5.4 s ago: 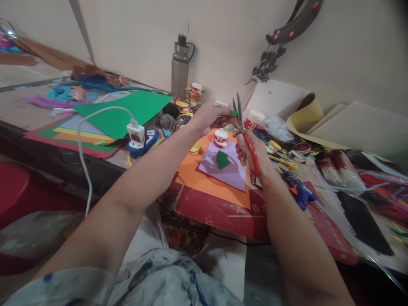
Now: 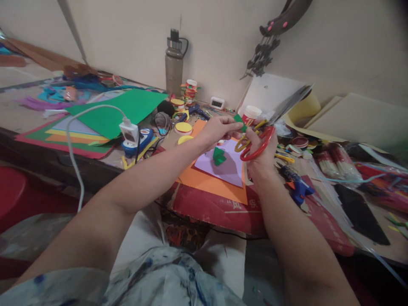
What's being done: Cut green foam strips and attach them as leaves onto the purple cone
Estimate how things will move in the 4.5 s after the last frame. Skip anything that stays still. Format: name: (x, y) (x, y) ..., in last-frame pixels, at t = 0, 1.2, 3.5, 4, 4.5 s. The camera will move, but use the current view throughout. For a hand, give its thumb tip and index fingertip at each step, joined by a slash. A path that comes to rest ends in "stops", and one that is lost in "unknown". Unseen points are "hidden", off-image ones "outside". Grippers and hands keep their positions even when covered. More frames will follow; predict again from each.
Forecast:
red-handled scissors: (268, 128) (237, 135) (254, 124) (254, 122) (248, 125)
green foam leaf strip: (240, 123) (225, 112) (241, 130) (233, 136) (230, 141)
left hand: (245, 123)/(238, 129) (227, 111)/(222, 115) (234, 138)/(240, 139) (234, 133)/(233, 134) (229, 142)/(228, 134)
right hand: (246, 125)/(257, 127) (228, 132)/(232, 143) (237, 127)/(245, 127) (235, 131)/(245, 125) (231, 137)/(240, 127)

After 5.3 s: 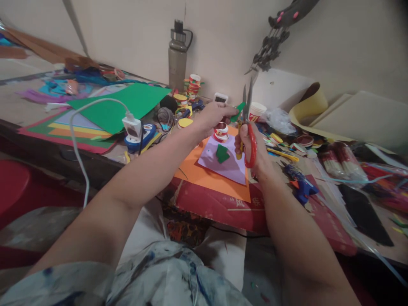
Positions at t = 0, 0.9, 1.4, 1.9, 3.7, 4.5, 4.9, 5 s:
red-handled scissors: (247, 124) (243, 129) (244, 128) (241, 129) (251, 124) (267, 121) (263, 122) (262, 123)
green foam leaf strip: (238, 111) (223, 108) (226, 108) (233, 104) (238, 108) (247, 118) (243, 122) (243, 123)
left hand: (240, 112)/(233, 115) (224, 108)/(222, 109) (225, 108)/(225, 107) (234, 105)/(229, 105) (242, 108)/(236, 109) (251, 119)/(239, 124) (248, 122)/(236, 128) (248, 122)/(236, 128)
right hand: (242, 122)/(240, 134) (237, 129)/(239, 139) (236, 127)/(238, 138) (233, 127)/(233, 138) (245, 119)/(239, 127) (243, 124)/(255, 119) (245, 126)/(254, 123) (244, 126)/(253, 123)

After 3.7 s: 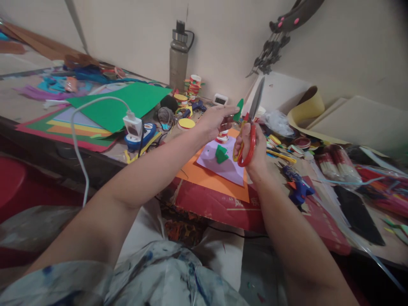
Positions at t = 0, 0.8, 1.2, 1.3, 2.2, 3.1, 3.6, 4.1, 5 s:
red-handled scissors: (251, 125) (266, 123) (262, 124) (262, 124) (242, 148) (246, 154) stops
green foam leaf strip: (238, 110) (246, 120) (243, 123) (242, 124) (206, 154) stops
green foam piece: (222, 156) (222, 156) (222, 156) (222, 156) (222, 156) (223, 155) (223, 153) (245, 122) (254, 117)
left hand: (242, 109)/(236, 111) (250, 120)/(239, 125) (247, 123)/(236, 128) (247, 124)/(236, 129) (220, 131)/(220, 127) (222, 138)/(225, 137) unknown
right hand: (245, 120)/(238, 128) (243, 126)/(254, 120) (244, 127)/(253, 125) (243, 127)/(253, 125) (242, 145)/(245, 142) (223, 161)/(219, 155) (227, 156)/(225, 156) (239, 127)/(242, 130) (258, 117)/(256, 115)

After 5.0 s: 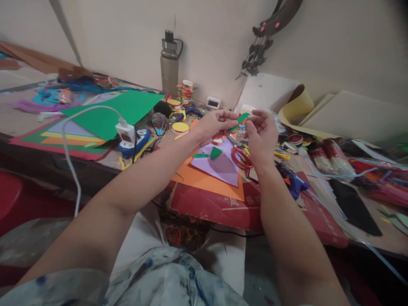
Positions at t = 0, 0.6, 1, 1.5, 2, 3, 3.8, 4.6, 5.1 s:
green foam piece: (243, 118) (242, 126) (243, 126) (244, 125) (243, 126) (240, 127) stops
left hand: (243, 123)/(237, 119) (241, 125)/(238, 125) (242, 128)/(240, 126) (245, 128)/(239, 130) (245, 132)/(239, 132) (240, 125)/(237, 127) (249, 124)/(236, 135) (247, 129)/(236, 134) (248, 129)/(237, 133)
right hand: (247, 118)/(246, 116) (240, 121)/(244, 130) (242, 119)/(244, 128) (245, 116)/(244, 129) (243, 118)/(243, 128) (243, 125)/(246, 127) (242, 119)/(243, 128) stops

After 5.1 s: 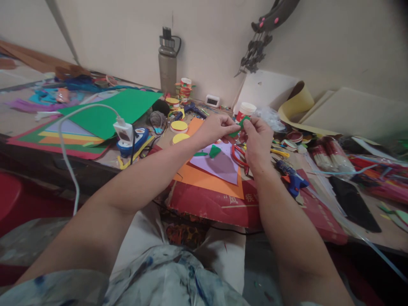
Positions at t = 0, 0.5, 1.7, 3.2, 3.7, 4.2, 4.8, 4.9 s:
red-handled scissors: (237, 152) (237, 152) (237, 152) (247, 141) hidden hidden (235, 133) (234, 134)
green foam piece: (240, 127) (239, 128) (236, 124) (226, 118) (222, 116) (224, 114) (220, 113) (220, 113)
left hand: (247, 127)/(235, 131) (246, 123)/(239, 130) (237, 128)/(238, 125) (227, 118)/(228, 120) (226, 113)/(224, 115) (226, 112)/(225, 114) (221, 110)/(220, 111) (221, 110)/(220, 111)
right hand: (243, 115)/(243, 126) (243, 117)/(243, 126) (237, 124)/(237, 128) (246, 145)/(250, 136) unknown

